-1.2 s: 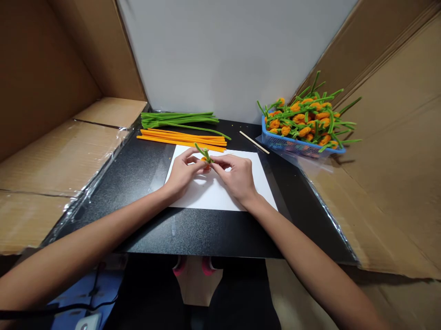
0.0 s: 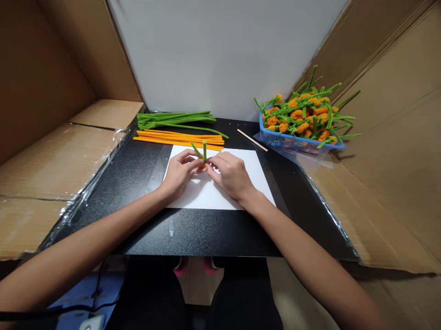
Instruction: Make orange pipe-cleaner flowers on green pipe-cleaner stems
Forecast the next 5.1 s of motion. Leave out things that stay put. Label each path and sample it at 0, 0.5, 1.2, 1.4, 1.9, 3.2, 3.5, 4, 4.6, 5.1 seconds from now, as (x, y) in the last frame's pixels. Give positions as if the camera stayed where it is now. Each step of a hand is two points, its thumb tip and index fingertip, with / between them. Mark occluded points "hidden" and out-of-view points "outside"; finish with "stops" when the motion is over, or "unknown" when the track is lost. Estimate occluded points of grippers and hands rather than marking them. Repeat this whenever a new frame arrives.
left hand: (207, 161)/(202, 158) (207, 160)/(202, 158) (208, 161)/(207, 158) (211, 160)/(207, 155) (210, 160)/(209, 157) (209, 159)/(206, 156) (209, 158)/(207, 157) (210, 171)/(213, 170) (210, 162)/(204, 164) (210, 160)/(208, 162)
right hand: (208, 165)/(206, 168) (206, 162)/(208, 167) (208, 157)/(213, 164) (212, 154)/(212, 161) (214, 159)/(213, 163) (212, 155)/(215, 159) (207, 159)/(211, 155) (210, 161)/(207, 160) (208, 167)/(204, 157) (210, 159)/(209, 158)

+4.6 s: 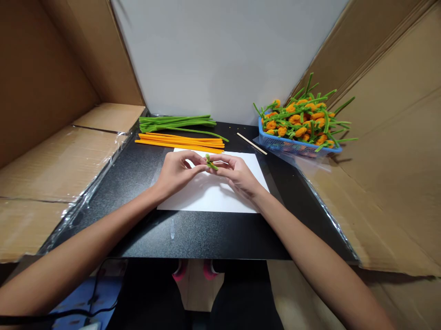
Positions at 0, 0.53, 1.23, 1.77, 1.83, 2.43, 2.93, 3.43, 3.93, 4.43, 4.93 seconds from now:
orange pipe-cleaner flower with green stem: (210, 165) (211, 165) (208, 161) (203, 162) (204, 161) (209, 159) (204, 159) (205, 161) (207, 167) stops
left hand: (211, 165)/(206, 167) (212, 163)/(209, 165) (206, 161)/(200, 171) (207, 162)/(208, 159) (207, 161)/(207, 158) (211, 161)/(206, 156) (208, 163)/(204, 157) (208, 162)/(205, 157) (207, 166)/(211, 164) (207, 168)/(213, 165) (210, 169)/(217, 160)
right hand: (209, 170)/(205, 160) (212, 162)/(210, 161) (210, 163)/(206, 164) (207, 162)/(205, 161) (209, 160)/(207, 159) (211, 157)/(216, 156) (208, 162)/(206, 158) (211, 166)/(206, 166) (207, 169)/(208, 172) (213, 170)/(212, 180) (213, 171)/(214, 181)

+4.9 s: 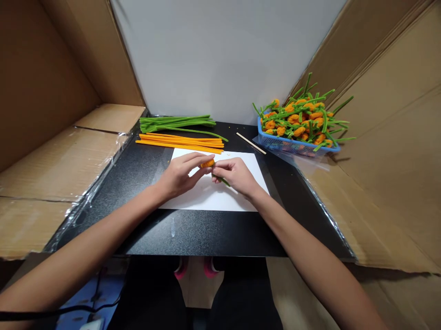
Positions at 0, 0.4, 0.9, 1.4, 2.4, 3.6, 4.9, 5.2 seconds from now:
orange pipe-cleaner flower with green stem: (209, 166) (208, 162) (205, 164) (201, 169) (193, 168) (345, 60) hidden hidden
left hand: (209, 168)/(217, 160) (210, 165)/(214, 160) (212, 167)/(212, 160) (204, 175)/(204, 170) (201, 148)/(190, 171) (186, 149)/(185, 136) (187, 147)/(186, 144) (183, 141)/(183, 144)
right hand: (213, 171)/(213, 180) (214, 170)/(213, 175) (212, 171)/(207, 175) (212, 173)/(210, 176) (208, 177)/(203, 181) (349, 75)/(338, 80) (207, 133)/(204, 131) (197, 136)/(196, 138)

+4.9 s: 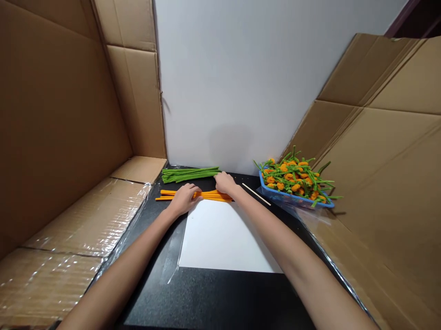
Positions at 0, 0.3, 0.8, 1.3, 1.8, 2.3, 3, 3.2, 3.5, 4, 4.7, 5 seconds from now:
bunch of orange pipe cleaners: (196, 195) (197, 195) (201, 194) (206, 192) stops
orange pipe cleaner: hidden hidden hidden hidden (243, 169) (230, 223) (229, 226) (227, 227) (231, 227) (230, 229) (240, 256) (234, 265)
orange pipe cleaner: hidden hidden hidden hidden (245, 175) (232, 225) (230, 228) (229, 228) (233, 229) (232, 231) (239, 246) (233, 252)
left hand: (202, 197)/(201, 194) (199, 192)/(199, 194) (201, 196)/(199, 196) (197, 191)/(194, 191) (180, 186)/(186, 179) (201, 198)/(201, 200) (204, 202)/(202, 203) (204, 203)/(202, 203) (204, 203)/(198, 199) (204, 203)/(200, 198) (227, 201)/(220, 201) (227, 201)/(223, 206)
right hand: (218, 183)/(215, 181) (211, 187)/(209, 188) (218, 197)/(217, 198) (234, 188)/(231, 191) (247, 192)/(246, 190) (238, 224)/(238, 228) (234, 228)/(233, 227) (230, 228)/(229, 228) (232, 228)/(230, 227) (222, 231)/(221, 231) (221, 216)/(226, 217) (223, 211)/(225, 213)

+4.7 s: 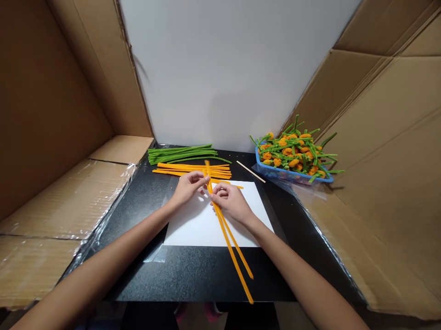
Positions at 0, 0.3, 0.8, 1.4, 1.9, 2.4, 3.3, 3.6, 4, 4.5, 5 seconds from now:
orange pipe cleaner: (226, 234) (220, 243) (198, 247) (174, 244) (174, 246) (169, 247) (179, 231) (169, 240) (154, 253) (152, 255) (148, 257)
orange pipe cleaner: (226, 225) (220, 230) (233, 243) (257, 241) (254, 244) (253, 246) (262, 241) (260, 240) (263, 240) stops
left hand: (214, 179)/(208, 180) (214, 179)/(211, 184) (222, 187)/(219, 195) (219, 189)/(216, 185) (217, 189)/(217, 188) (214, 192)/(219, 190) (214, 194)/(220, 190) (213, 193)/(218, 190) (212, 194)/(212, 195) (211, 194)/(212, 196) (208, 195)/(214, 197)
right hand: (208, 195)/(214, 196) (209, 190)/(213, 192) (224, 180)/(223, 184) (216, 188)/(219, 187) (217, 187)/(219, 189) (216, 186)/(220, 191) (219, 189)/(217, 192) (218, 192)/(217, 194) (218, 193)/(218, 197) (217, 195)/(218, 198) (220, 197)/(219, 204)

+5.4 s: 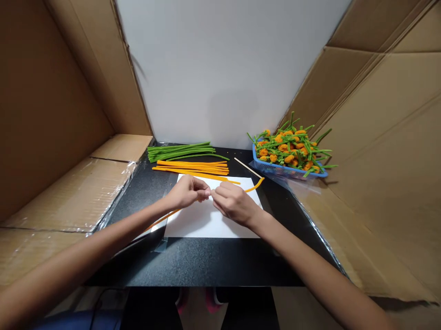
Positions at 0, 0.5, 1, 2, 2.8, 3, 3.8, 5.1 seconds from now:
orange pipe cleaner: (160, 220) (165, 189) (164, 200) (159, 193) (164, 220) (163, 218) (163, 219) (130, 250)
orange pipe cleaner: (249, 190) (268, 221) (257, 208) (225, 182) (236, 192) (235, 189) (238, 195) (225, 237)
thin wooden stick: (248, 168) (248, 168) (248, 168) (248, 168) (252, 168) (252, 168) (251, 169) (236, 170)
left hand: (211, 195)/(208, 199) (210, 199)/(210, 202) (205, 198)/(211, 203) (188, 183)/(192, 187) (201, 188)/(203, 180) (201, 187)/(203, 177) (202, 188)/(200, 180) (252, 200)/(248, 207)
right hand: (212, 197)/(214, 203) (214, 201)/(217, 211) (219, 205)/(215, 208) (252, 177)/(249, 174) (264, 174)/(261, 170) (264, 172)/(263, 167) (263, 172)/(261, 169) (251, 182)/(242, 178)

